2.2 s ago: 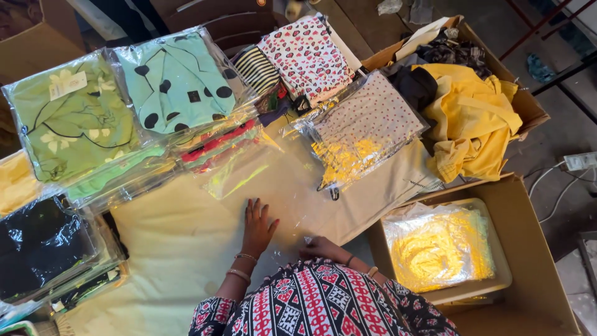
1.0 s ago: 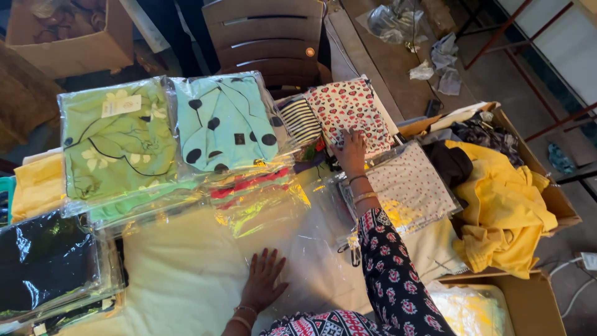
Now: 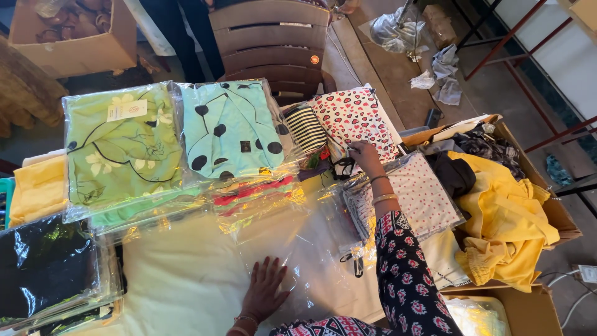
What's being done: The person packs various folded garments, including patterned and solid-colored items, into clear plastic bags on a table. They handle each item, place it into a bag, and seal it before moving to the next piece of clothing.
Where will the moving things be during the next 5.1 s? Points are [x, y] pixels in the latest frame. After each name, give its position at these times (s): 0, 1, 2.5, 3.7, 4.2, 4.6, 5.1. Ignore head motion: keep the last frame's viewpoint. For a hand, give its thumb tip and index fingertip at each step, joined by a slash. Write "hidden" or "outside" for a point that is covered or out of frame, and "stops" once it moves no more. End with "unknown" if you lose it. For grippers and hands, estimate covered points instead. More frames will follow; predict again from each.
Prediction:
heart-print folded garment: [355, 124] [358, 126] [297, 249] [292, 271] [357, 309] [361, 311] [346, 311]
left hand: [289, 291]/[284, 265] [289, 293]/[284, 266] [289, 292]/[296, 284] [299, 303]/[295, 268] [307, 332]/[301, 305] [304, 329]/[301, 307] [295, 317]/[295, 307]
right hand: [350, 152]/[349, 144] [355, 162]/[354, 143] [320, 294]/[306, 286] [299, 286]/[306, 254] [366, 309]/[361, 288] [374, 330]/[373, 305] outside/[366, 309]

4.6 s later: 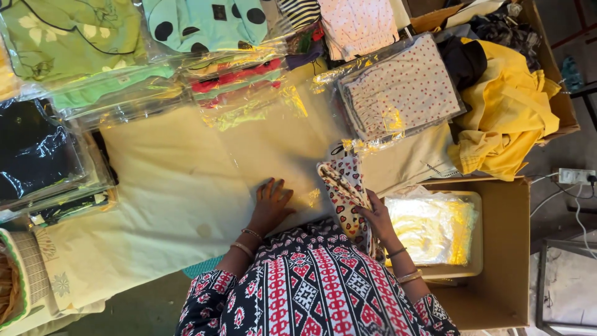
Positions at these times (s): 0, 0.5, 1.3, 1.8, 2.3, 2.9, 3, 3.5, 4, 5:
heart-print folded garment: [348, 194] [333, 193] [310, 196] [306, 197] [308, 182] [287, 171] [287, 173] [296, 178] [292, 176] [280, 189]
clear plastic bag: [272, 149] [278, 149] [277, 146] [278, 146] [278, 141] [259, 135] [256, 136] [264, 147] [255, 154] [259, 161]
left hand: [293, 210]/[290, 192] [285, 201]/[285, 192] [287, 183]/[286, 183] [291, 183]/[291, 180] [304, 201]/[309, 192] [281, 192]/[281, 180] [279, 193]/[278, 178] [276, 201]/[276, 183] [279, 206]/[281, 188] [252, 222]/[249, 203]
right hand: [359, 211]/[360, 191] [350, 216]/[352, 194] [338, 219]/[333, 198] [321, 216]/[318, 192] [321, 199]/[327, 178] [305, 184]/[308, 161] [306, 190]/[311, 164] [320, 195]/[319, 183] [274, 196]/[265, 179] [326, 195]/[325, 187]

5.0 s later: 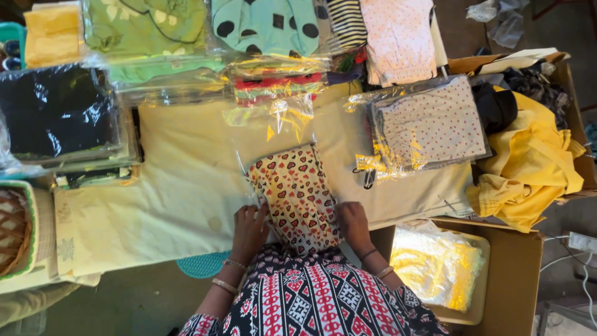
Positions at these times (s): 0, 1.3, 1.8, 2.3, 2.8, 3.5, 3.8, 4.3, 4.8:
heart-print folded garment: [297, 198] [289, 196] [265, 175] [255, 181] [251, 179] [243, 175] [247, 172] stops
clear plastic bag: [285, 166] [276, 167] [262, 168] [254, 178] [250, 179] [245, 176] [248, 175] stops
left hand: [262, 224]/[264, 206] [258, 221]/[262, 211] [257, 232]/[261, 221] [251, 248]/[254, 235] [250, 247]/[252, 235] [248, 249]/[253, 232] [250, 244]/[252, 229] [246, 241]/[251, 224] [245, 237]/[250, 224]
right hand: [340, 214]/[339, 206] [285, 192]/[276, 180] [264, 169]/[250, 151] [237, 182]/[241, 153] [228, 193]/[224, 180] [202, 176]/[196, 162] [215, 178]/[215, 166] [288, 224]/[285, 204] [265, 245]/[273, 232]

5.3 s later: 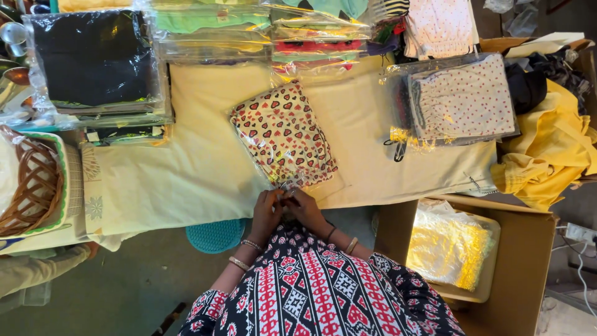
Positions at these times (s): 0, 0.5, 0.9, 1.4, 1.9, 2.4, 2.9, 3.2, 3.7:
heart-print folded garment: [285, 137] [284, 138] [284, 137] [286, 137] [316, 150] [464, 118] [494, 103] [497, 99] [493, 104]
clear plastic bag: [286, 141] [284, 141] [284, 140] [286, 140] [316, 153] [460, 121] [487, 105] [490, 102] [486, 106]
left hand: [279, 203]/[281, 192] [277, 206]/[279, 194] [277, 208]/[280, 195] [275, 185]/[258, 177] [292, 194]/[287, 168] [390, 121]/[412, 93] [436, 81]/[449, 61] [441, 100]/[451, 73] [429, 87]/[436, 63]
right hand: [287, 201]/[286, 196] [282, 207]/[280, 193] [282, 201]/[283, 193] [338, 158]/[351, 146] [336, 177]/[344, 163] [439, 159]/[450, 156] [438, 136]/[445, 140] [434, 137]/[445, 140] [409, 171]/[406, 170]

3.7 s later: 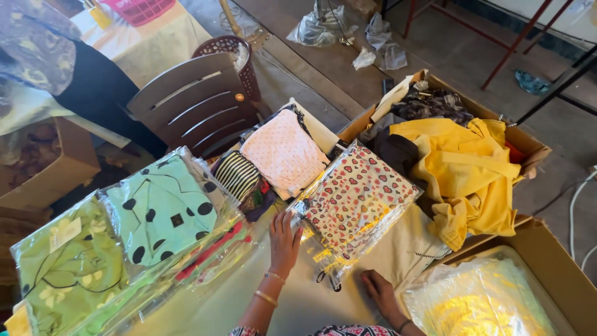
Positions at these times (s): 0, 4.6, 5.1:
clear plastic bag: hidden [492, 306] [497, 317]
right hand: [365, 278]/[364, 276] [503, 332]/outside outside

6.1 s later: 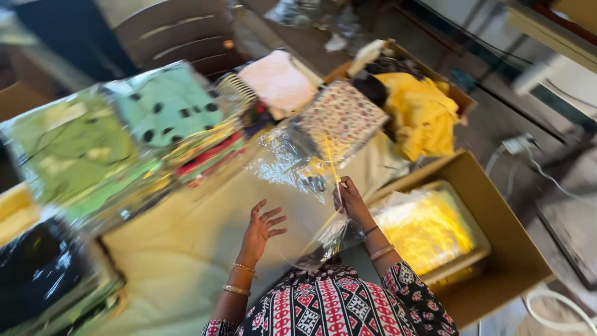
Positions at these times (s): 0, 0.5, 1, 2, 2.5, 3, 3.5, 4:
clear plastic bag: [303, 196] [246, 212] [254, 213] [258, 223] [252, 222] [254, 205] [253, 227] [250, 197]
left hand: [251, 211]/[267, 200] [240, 240]/[234, 237] [229, 240]/[232, 240] [222, 255]/[224, 245] [188, 233]/[187, 234] [183, 213]/[182, 211] [205, 233]/[188, 231] [268, 241]/[260, 221]
right hand: [338, 184]/[337, 186] [294, 216]/[296, 194] [302, 225]/[304, 213] [267, 176]/[270, 178] [300, 185]/[302, 186] [314, 190]/[307, 187] [301, 267]/[288, 261] [301, 243]/[291, 223]

